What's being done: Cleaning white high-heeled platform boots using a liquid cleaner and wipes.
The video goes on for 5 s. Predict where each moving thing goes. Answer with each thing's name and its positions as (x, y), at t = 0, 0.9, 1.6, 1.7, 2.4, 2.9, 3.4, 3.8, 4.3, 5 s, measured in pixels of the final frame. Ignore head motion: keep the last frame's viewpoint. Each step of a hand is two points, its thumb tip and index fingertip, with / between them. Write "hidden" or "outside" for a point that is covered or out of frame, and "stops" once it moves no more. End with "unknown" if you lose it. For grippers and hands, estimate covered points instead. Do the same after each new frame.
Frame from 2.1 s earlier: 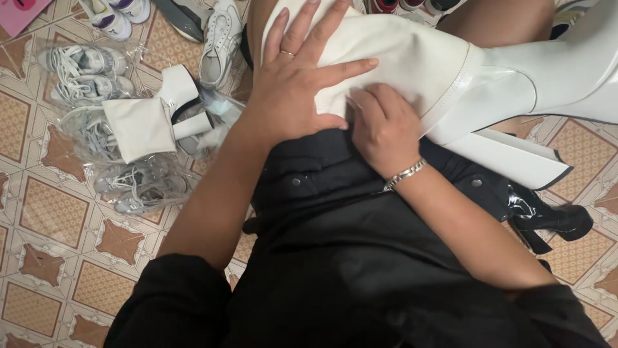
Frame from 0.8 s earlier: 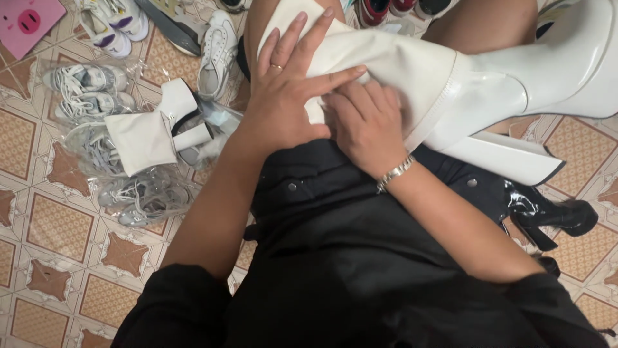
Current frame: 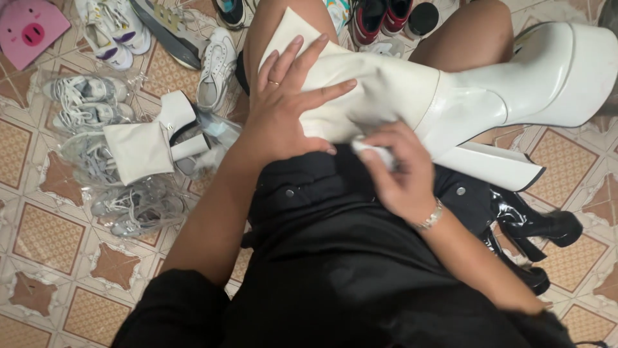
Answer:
white high-heeled platform boot: (435, 99) (431, 101) (437, 103) (437, 102) (415, 115) (441, 123) (404, 128) (412, 124) (394, 172) (393, 148)
crumpled soiled wipe: (373, 152) (428, 151) (434, 163) (447, 169) (520, 137) hidden hidden hidden hidden outside
left hand: (327, 156)/(353, 89) (325, 123)/(358, 86) (310, 90)/(315, 54) (310, 89)/(298, 48) (290, 145)/(289, 104) (245, 48)/(244, 48) (279, 90)/(276, 88) (323, 114)/(300, 65) (318, 206)/(339, 123) (361, 4)/outside
right hand: (360, 154)/(365, 145) (446, 148)/(426, 142) (454, 162)/(433, 151) (466, 168)/(447, 155) (489, 178)/(527, 145) (591, 183)/outside (548, 76)/(525, 98) (550, 65)/(521, 90) (490, 119)/(487, 130) outside

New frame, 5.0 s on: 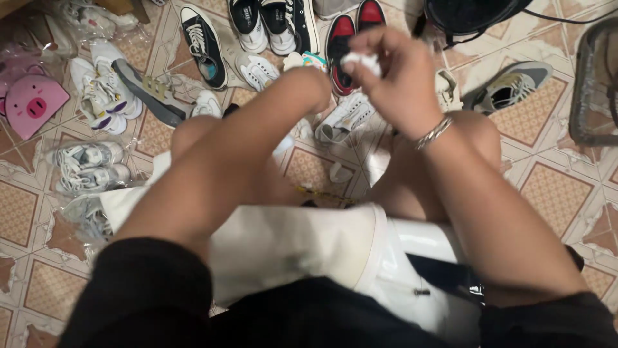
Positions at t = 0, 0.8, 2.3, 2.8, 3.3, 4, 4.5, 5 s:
white high-heeled platform boot: (357, 259) (357, 259) (357, 259) (357, 259) (363, 249) (359, 238) (365, 244) (368, 279)
crumpled soiled wipe: (361, 65) (373, 94) hidden hidden hidden hidden hidden hidden
small wadded white wipe: hidden hidden hidden hidden hidden (458, 243) (450, 245) (457, 289)
left hand: (331, 103)/(315, 95) (318, 101)/(315, 91) (293, 39)/(293, 25) unknown
right hand: (348, 70)/(353, 49) (380, 103)/(377, 88) (392, 82)/(381, 69) (383, 66)/(381, 60) unknown

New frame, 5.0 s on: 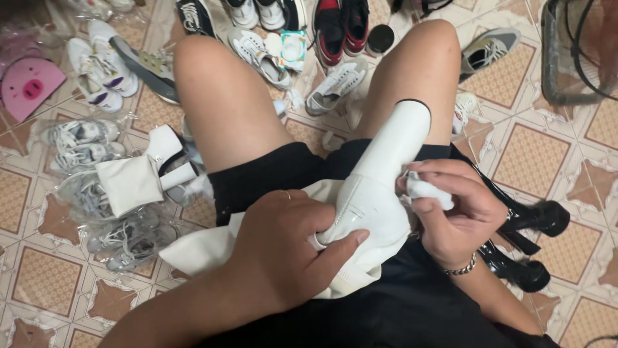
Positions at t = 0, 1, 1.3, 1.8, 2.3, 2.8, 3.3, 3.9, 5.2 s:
white high-heeled platform boot: (357, 222) (360, 211) (361, 208) (366, 209) (374, 209) (371, 205) (368, 195) (360, 203) (339, 199)
small wadded white wipe: (427, 191) (398, 224) (392, 231) (404, 206) (410, 185) (406, 219) (386, 239) (418, 232) (353, 213)
left hand: (360, 240)/(311, 250) (381, 236)/(342, 246) (381, 233)/(337, 244) (389, 236)/(350, 242) (393, 242)/(354, 248) (393, 255)/(362, 253) (388, 245)/(350, 248) (382, 235)/(340, 241) (362, 238)/(351, 212)
right hand: (423, 195)/(430, 176) (400, 201)/(399, 194) (407, 207)/(403, 199) (404, 199)/(407, 189) (402, 197)/(401, 187) (403, 222)/(395, 215) (402, 212)/(390, 205) (434, 208)/(435, 198) (372, 206)/(369, 196)

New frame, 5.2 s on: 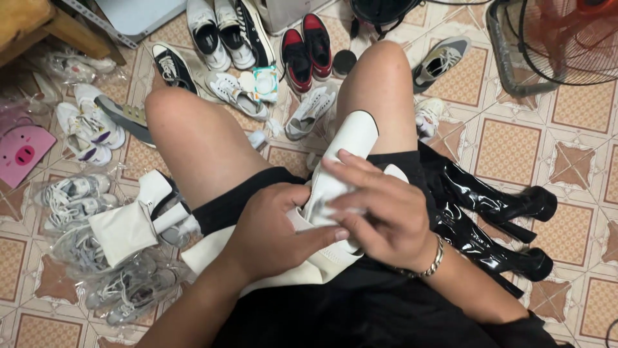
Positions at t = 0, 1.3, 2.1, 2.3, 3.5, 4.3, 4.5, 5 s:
white high-heeled platform boot: (323, 205) (325, 204) (336, 209) (334, 202) (274, 204) (268, 201) (273, 205) (273, 207)
small wadded white wipe: (330, 211) (396, 184) (382, 229) (444, 190) (354, 195) (259, 242) (301, 224) (321, 211)
left hand: (341, 234)/(330, 212) (325, 217)/(323, 195) (333, 227)/(320, 205) (325, 231)/(310, 217) (278, 244)/(244, 226) (256, 250)/(255, 258) stops
right hand: (348, 203)/(343, 193) (386, 193)/(386, 185) (370, 228)/(369, 220) (431, 195)/(433, 190) (351, 193)/(363, 192) (271, 243)/(265, 237) (305, 224)/(301, 220) (326, 218)/(322, 217)

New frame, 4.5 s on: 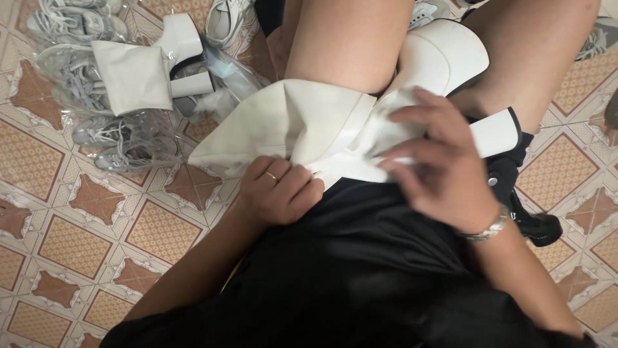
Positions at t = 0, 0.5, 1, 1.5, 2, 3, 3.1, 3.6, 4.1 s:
white high-heeled platform boot: (357, 126) (354, 129) (346, 129) (340, 129) (343, 131) (340, 139) (340, 139) (338, 140) (360, 133)
small wadded white wipe: (381, 161) (412, 155) (376, 179) (383, 172) (418, 140) (450, 38) (429, 72) outside hidden
left hand: (312, 171)/(311, 181) (312, 168)/(310, 180) (322, 162)/(331, 159) (324, 169)/(330, 161) (320, 170)/(332, 165) (324, 186)/(340, 171) (323, 189)/(340, 172) (306, 200)/(320, 186) (224, 168)/(237, 146)
right hand: (385, 163)/(385, 157) (413, 165)/(411, 163) (390, 177)/(386, 176) (394, 169)/(390, 167) (418, 146)/(421, 145) (431, 43)/(434, 41) (414, 72)/(417, 66) outside (467, 157)/(475, 119)

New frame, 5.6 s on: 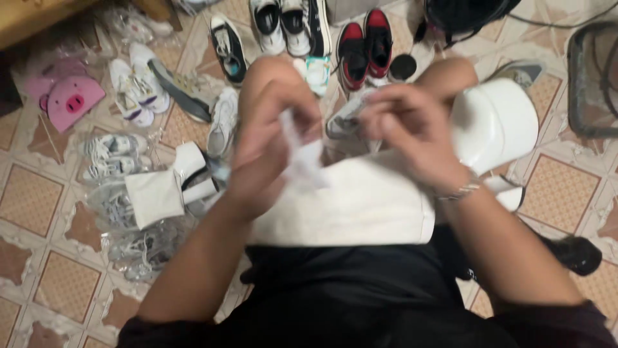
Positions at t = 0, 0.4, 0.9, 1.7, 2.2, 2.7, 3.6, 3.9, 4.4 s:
white high-heeled platform boot: (401, 198) (401, 198) (401, 198) (401, 198) (401, 198) (401, 198) (401, 198) (401, 198) (405, 177)
folded white wipe: (303, 159) (381, 116) (410, 77) (405, 83) (388, 93) (392, 96) (393, 89) (393, 86) (403, 77)
plastic bottle of liquid cleaner: hidden hidden (299, 121) (352, 58) (318, 49) (325, 42) (307, 86) (301, 121) (298, 120)
left hand: (281, 140)/(310, 120) (341, 39)/(346, 40) (303, 125)/(298, 110) (357, 62)/(337, 43) (349, 64)/(357, 56) (367, 71)/(375, 61) (313, 93)/(303, 69) (302, 127)/(299, 113) (332, 126)/(316, 141)
right hand: (389, 118)/(382, 104) (388, 107)/(385, 124) (417, 71)/(407, 65) (406, 77)/(421, 53) (387, 96)/(400, 67) (387, 96)/(398, 69) (388, 90)/(395, 68) (387, 86)/(396, 65) (402, 73)/(410, 53)

